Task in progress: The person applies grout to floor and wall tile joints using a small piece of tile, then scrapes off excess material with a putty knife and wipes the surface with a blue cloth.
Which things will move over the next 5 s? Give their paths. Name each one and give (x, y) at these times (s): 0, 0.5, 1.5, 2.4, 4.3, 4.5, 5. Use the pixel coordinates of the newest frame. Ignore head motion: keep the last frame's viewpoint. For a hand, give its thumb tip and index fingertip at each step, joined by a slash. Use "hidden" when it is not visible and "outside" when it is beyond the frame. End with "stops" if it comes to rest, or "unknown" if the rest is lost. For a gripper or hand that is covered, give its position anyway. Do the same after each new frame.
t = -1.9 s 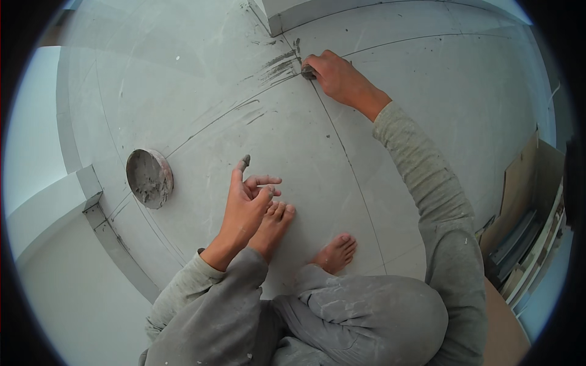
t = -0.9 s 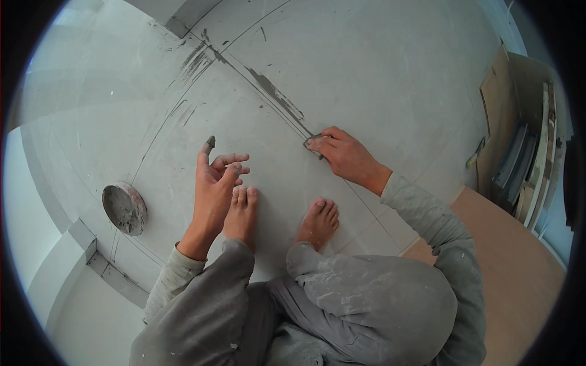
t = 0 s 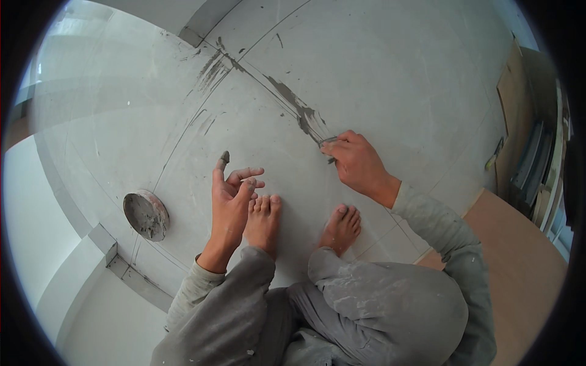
small grout-covered tile piece: (329, 148) (294, 117) (275, 92) (352, 184) (381, 214) (379, 229) (392, 232)
left hand: (251, 178)/(228, 155) (247, 182)/(226, 159) (248, 186)/(225, 162) (263, 174)/(259, 155) (301, 145)/(301, 129) (304, 144)/(305, 126) (309, 146)/(308, 129)
right hand: (334, 151)/(322, 143) (311, 118)/(295, 117) (295, 97)/(282, 94) (352, 194)/(346, 182) (384, 234)/(382, 224) (377, 239)/(376, 228) (387, 246)/(395, 232)

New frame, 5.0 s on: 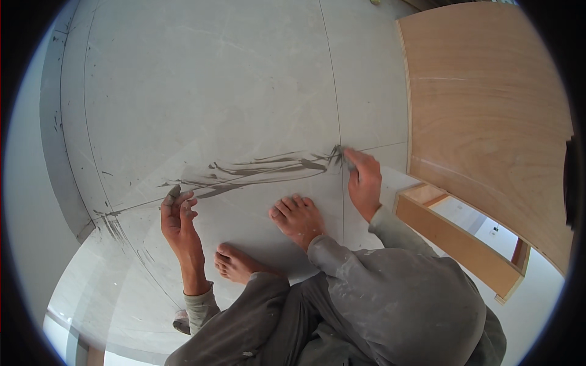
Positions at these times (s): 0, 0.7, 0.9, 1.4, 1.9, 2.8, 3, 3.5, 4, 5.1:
small grout-covered tile piece: (346, 157) (263, 176) (194, 192) (274, 173) (166, 215) (338, 53) (328, 28) (331, 19) (350, 81) (354, 118)
left hand: (184, 202)/(176, 187) (177, 213)/(169, 198) (168, 228)/(158, 214) (170, 239)/(161, 227) (167, 256)/(157, 245) (152, 217)/(143, 202) (144, 194)/(134, 177) (156, 192)/(147, 175) (159, 193)/(151, 175) (171, 188)/(163, 169)
right hand: (357, 172)/(347, 155) (270, 182)/(255, 169) (199, 183)/(182, 187) (300, 170)/(289, 171) (175, 207)/(175, 205) (347, 59)/(335, 46) (339, 38)/(325, 24) (344, 28)/(330, 16) (357, 93)/(343, 76) (359, 130)/(345, 113)

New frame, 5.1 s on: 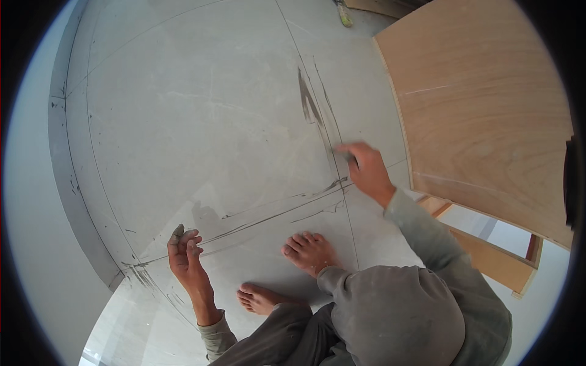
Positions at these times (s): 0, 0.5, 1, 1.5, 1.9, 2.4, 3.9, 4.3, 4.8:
small grout-covered tile piece: (344, 154) (351, 191) (340, 199) (341, 197) (345, 204) (346, 204) (352, 148) stops
putty knife with yellow-green handle: (342, 11) (342, 11) (342, 11) (342, 11) hidden hidden (338, 4) (337, 8) (344, 85)
left hand: (190, 241)/(181, 225) (200, 222)/(191, 205) (206, 180)/(203, 147) (287, 99)/(304, 64) (292, 101)/(315, 70) (295, 92)/(315, 63) (268, 62)/(265, 35) stops
right hand: (355, 160)/(338, 148) (361, 193)/(345, 182) (350, 206)/(336, 195) (348, 204)/(337, 191) (355, 211)/(341, 195) (356, 210)/(341, 192) (343, 17)/(351, 12) (337, 28)/(345, 29) (361, 113)/(361, 104)

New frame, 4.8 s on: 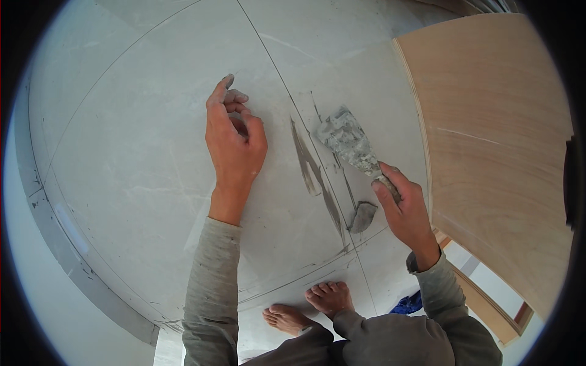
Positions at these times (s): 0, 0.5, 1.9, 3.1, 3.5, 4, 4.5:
putty knife with yellow-green handle: (357, 152) (353, 152) (346, 157) (343, 150) (341, 164) (379, 126) (378, 143)
left hand: (244, 114)/(230, 78) (241, 113)/(227, 79) (245, 112)/(228, 78) (242, 109)/(225, 78) (244, 108)/(227, 78) (299, 130)/(263, 73) (293, 121)/(277, 74)
right hand: (376, 181)/(376, 161) (370, 184)/(372, 166) (364, 194)/(368, 171) (370, 189)/(373, 163) (352, 198)/(349, 180) (381, 153)/(389, 139) (365, 237)/(367, 221)

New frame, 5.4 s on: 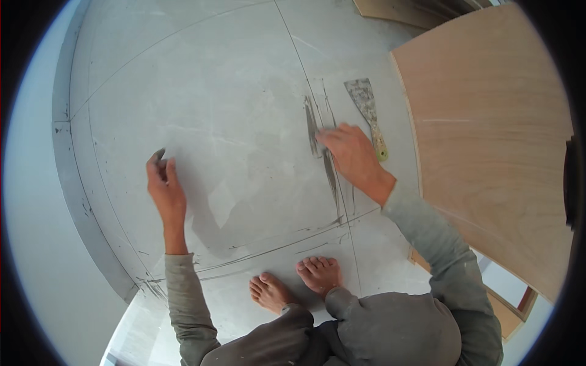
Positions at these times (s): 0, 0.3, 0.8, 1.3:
small grout-covered tile piece: (323, 140) (315, 100) (311, 91) (341, 156)
left hand: (170, 160)/(162, 152) (154, 180)/(148, 174) (162, 191)/(156, 177) (189, 187)/(184, 166)
right hand: (334, 146)/(322, 136) (326, 107)/(313, 96) (326, 94)/(305, 86) (347, 162)/(335, 149)

